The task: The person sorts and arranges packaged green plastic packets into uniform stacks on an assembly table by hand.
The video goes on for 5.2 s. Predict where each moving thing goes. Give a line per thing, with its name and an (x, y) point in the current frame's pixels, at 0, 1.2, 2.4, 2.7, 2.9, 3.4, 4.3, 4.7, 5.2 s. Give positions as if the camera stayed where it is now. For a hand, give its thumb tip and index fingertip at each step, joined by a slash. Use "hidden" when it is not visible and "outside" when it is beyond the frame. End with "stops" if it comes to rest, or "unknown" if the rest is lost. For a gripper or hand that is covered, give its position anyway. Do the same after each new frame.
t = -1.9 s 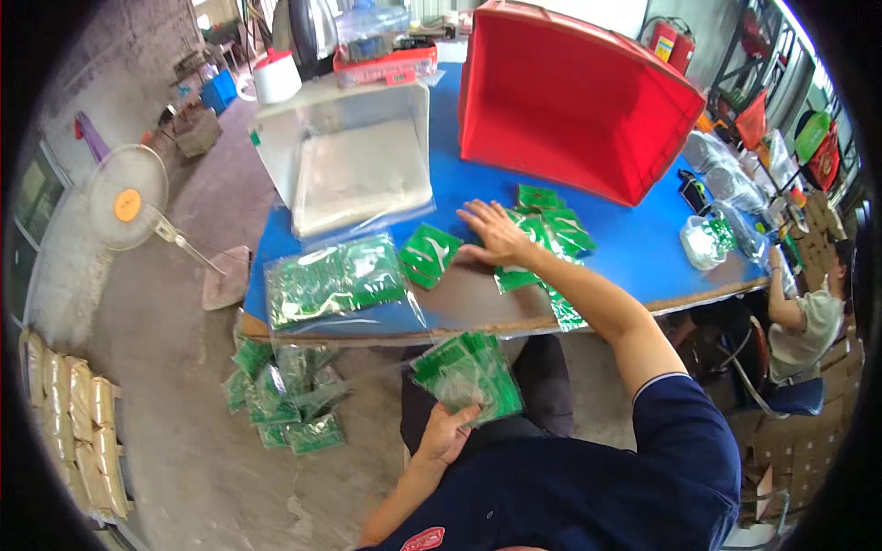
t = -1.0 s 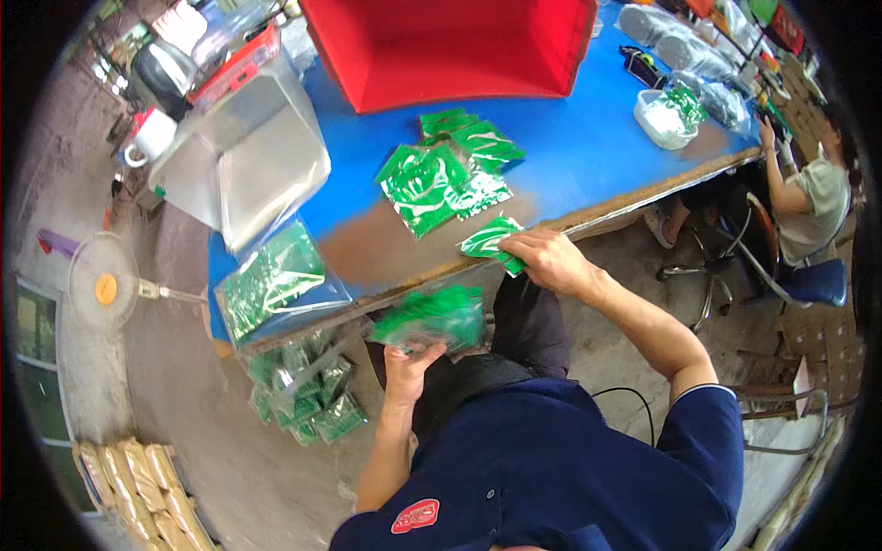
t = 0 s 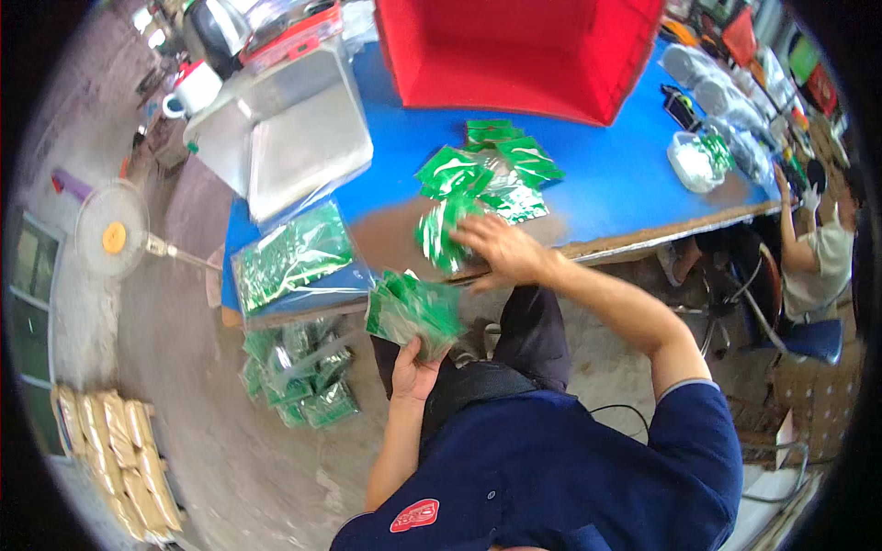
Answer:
stack of green packets: (413, 313) (404, 308) (415, 304) (413, 303) (410, 295) (420, 286) (454, 323) (397, 305) (423, 295)
green packet: (489, 132) (489, 132) (489, 132) (489, 132) (489, 132) (489, 132) (489, 132) (495, 147) (479, 264)
green packet: (452, 172) (451, 182) (442, 268) hidden hidden hidden hidden hidden hidden
green packet: (514, 201) (514, 201) (514, 201) (506, 194) (470, 257) hidden hidden hidden hidden
left hand: (410, 333)/(417, 314) (415, 350)/(405, 321) (411, 340)/(420, 310) (408, 336)/(411, 311) (407, 333)/(405, 306) (412, 326)/(418, 306) (442, 368)/(435, 326) (402, 350)/(400, 315) (413, 337)/(429, 307)
right hand: (471, 274)/(461, 228) (435, 199)/(440, 186) (431, 262)/(430, 247) (469, 231)/(485, 213) (455, 278)/(462, 273) (480, 250)/(486, 217) (483, 290)/(469, 280) (472, 191)/(485, 144) (475, 266)/(465, 267)

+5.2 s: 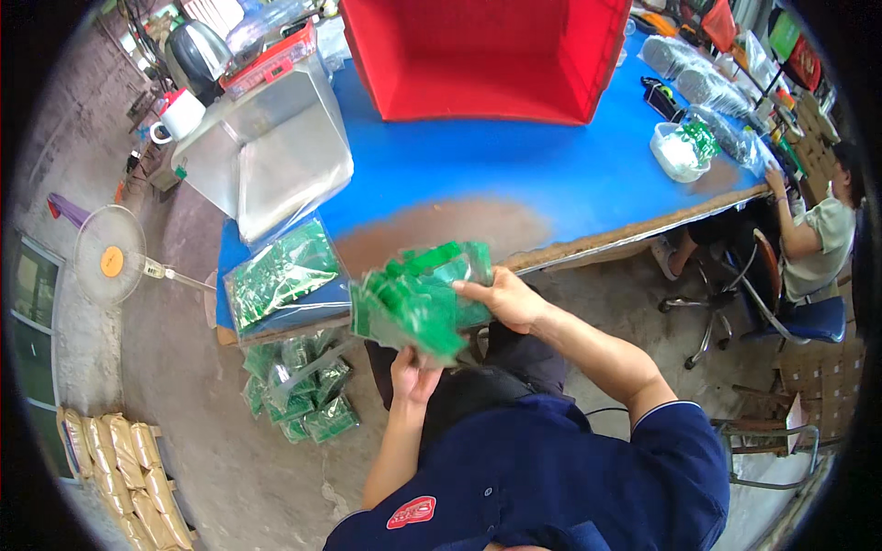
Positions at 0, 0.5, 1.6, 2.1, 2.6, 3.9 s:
stack of green packets: (409, 310) (413, 297) (417, 208) (432, 225) (415, 215) (408, 235)
left hand: (402, 351)/(417, 321) (411, 342)/(417, 314) (430, 242)/(406, 200) (444, 249)/(393, 189) (430, 249)/(420, 222) (429, 261)/(404, 237)
right hand: (456, 278)/(448, 280) (471, 285)/(456, 292) (431, 255)/(446, 200) (447, 258)/(456, 189) (433, 266)/(441, 212) (694, 130)/(701, 134)

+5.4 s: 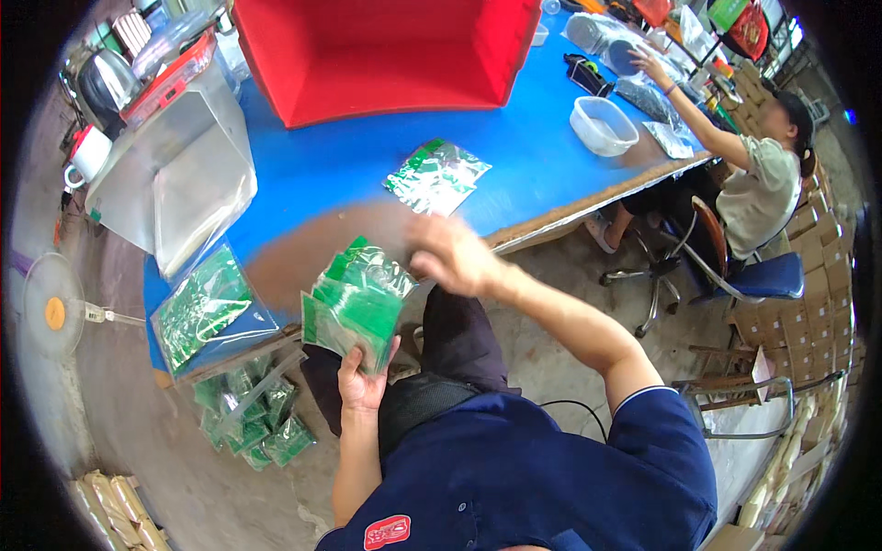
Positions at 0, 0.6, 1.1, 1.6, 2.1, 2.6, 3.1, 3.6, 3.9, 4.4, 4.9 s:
stack of green packets: (358, 303) (342, 314) (354, 316) (321, 218) (310, 227) (336, 236) (337, 246) (304, 329) (319, 319) (340, 320) (348, 257)
large clear bag of green packets: (207, 311) (207, 311) (207, 311) (207, 311) (207, 311) (207, 311) (207, 311) (207, 311) (207, 311) (215, 297) (275, 286)
small bunch of green packets: (437, 176) (424, 189) hidden hidden hidden hidden hidden hidden hidden hidden hidden
left hand: (352, 351)/(361, 324) (331, 345)/(342, 318) (347, 345)/(350, 317) (346, 267)/(325, 230) (332, 260)/(301, 213) (360, 263)/(329, 218) (360, 288)/(338, 243) (318, 302)/(302, 265) (283, 329)/(291, 285) (238, 308)/(209, 282) (320, 282)/(294, 233)
right hand: (423, 262)/(415, 233) (424, 224)/(420, 201) (371, 287)/(368, 266) (359, 275)/(358, 165) (339, 274)/(341, 191) (360, 279)/(357, 200) (365, 301)/(364, 235) (361, 297)/(303, 348) (352, 321)/(350, 268) (352, 336)/(362, 266) (367, 276)/(397, 207)

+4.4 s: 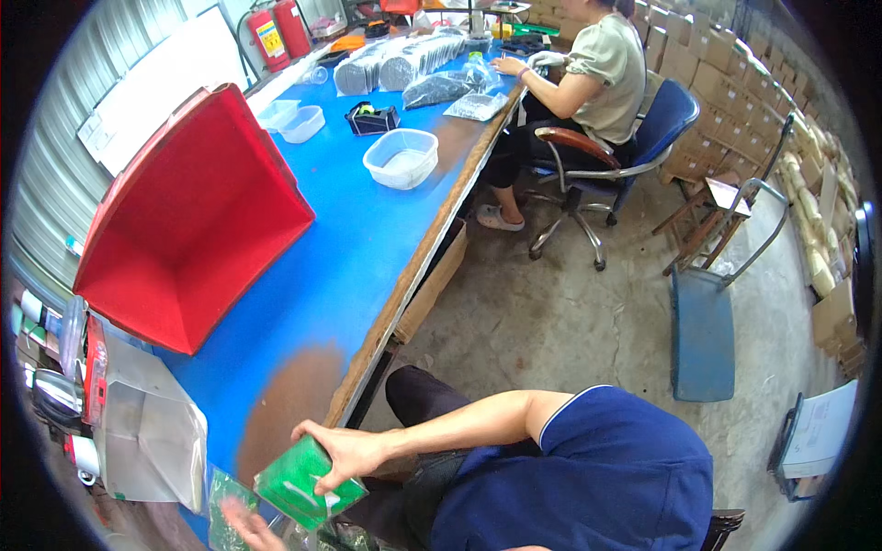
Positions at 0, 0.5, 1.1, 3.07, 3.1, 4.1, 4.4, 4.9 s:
stack of green packets: (309, 484) (273, 444) (319, 305) (270, 365) (258, 393) (269, 385) (284, 373) (280, 384)
large clear bag of green packets: (234, 512) (265, 480) (273, 423) (295, 388) (284, 413) (298, 399) (308, 386) (303, 398)
left hand: (255, 510)/(226, 503) (296, 454)/(251, 433) (302, 451)/(282, 439) (271, 384)/(254, 378) (245, 406)/(230, 400) (240, 436)/(235, 413) (245, 428)/(239, 405) (289, 449)/(239, 409)
right hand: (322, 490)/(296, 436) (293, 448)/(280, 383) (337, 328)/(336, 269) (290, 369)/(275, 358) (271, 387)/(270, 375) (264, 389)/(296, 357) (287, 392)/(299, 348) (296, 429)/(304, 367)

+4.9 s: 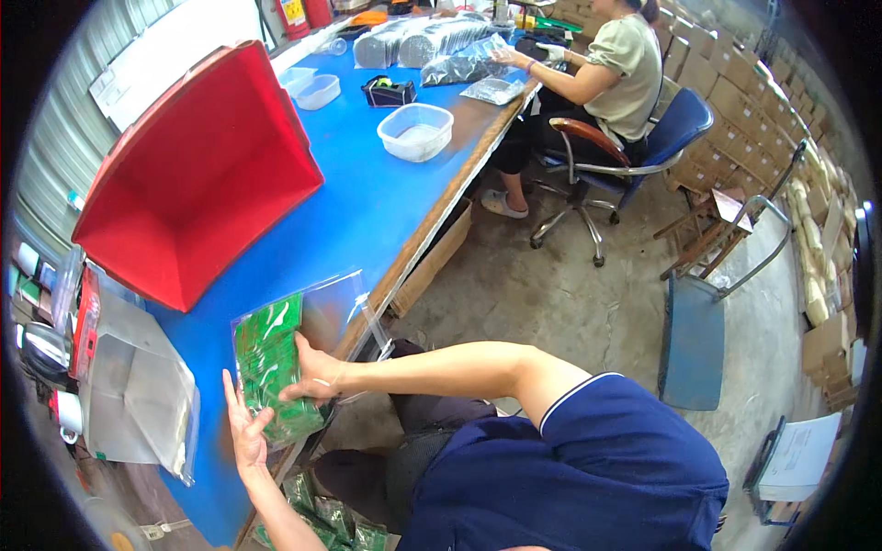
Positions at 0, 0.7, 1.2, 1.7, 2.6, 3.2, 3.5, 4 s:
stack of green packets: (270, 344) (266, 338) (251, 344) (252, 351) (255, 340) (238, 310) stops
large clear bag of green packets: (292, 361) (293, 362) (288, 366) (296, 366) (292, 365) (299, 354) (293, 370) (264, 371)
left hand: (272, 413)/(225, 368) (263, 381)/(231, 342) (266, 368)/(227, 328) (273, 374)/(235, 337) (280, 395)/(245, 349) (293, 361)/(257, 334) (289, 386)/(266, 339) (254, 378)/(239, 348)
right hand: (281, 393)/(295, 330) (271, 325)/(285, 321) (282, 317)/(292, 304) (276, 307)/(287, 306) (301, 340)/(282, 312) (347, 348)/(333, 330) (356, 351)/(345, 334) (331, 240)/(342, 244)

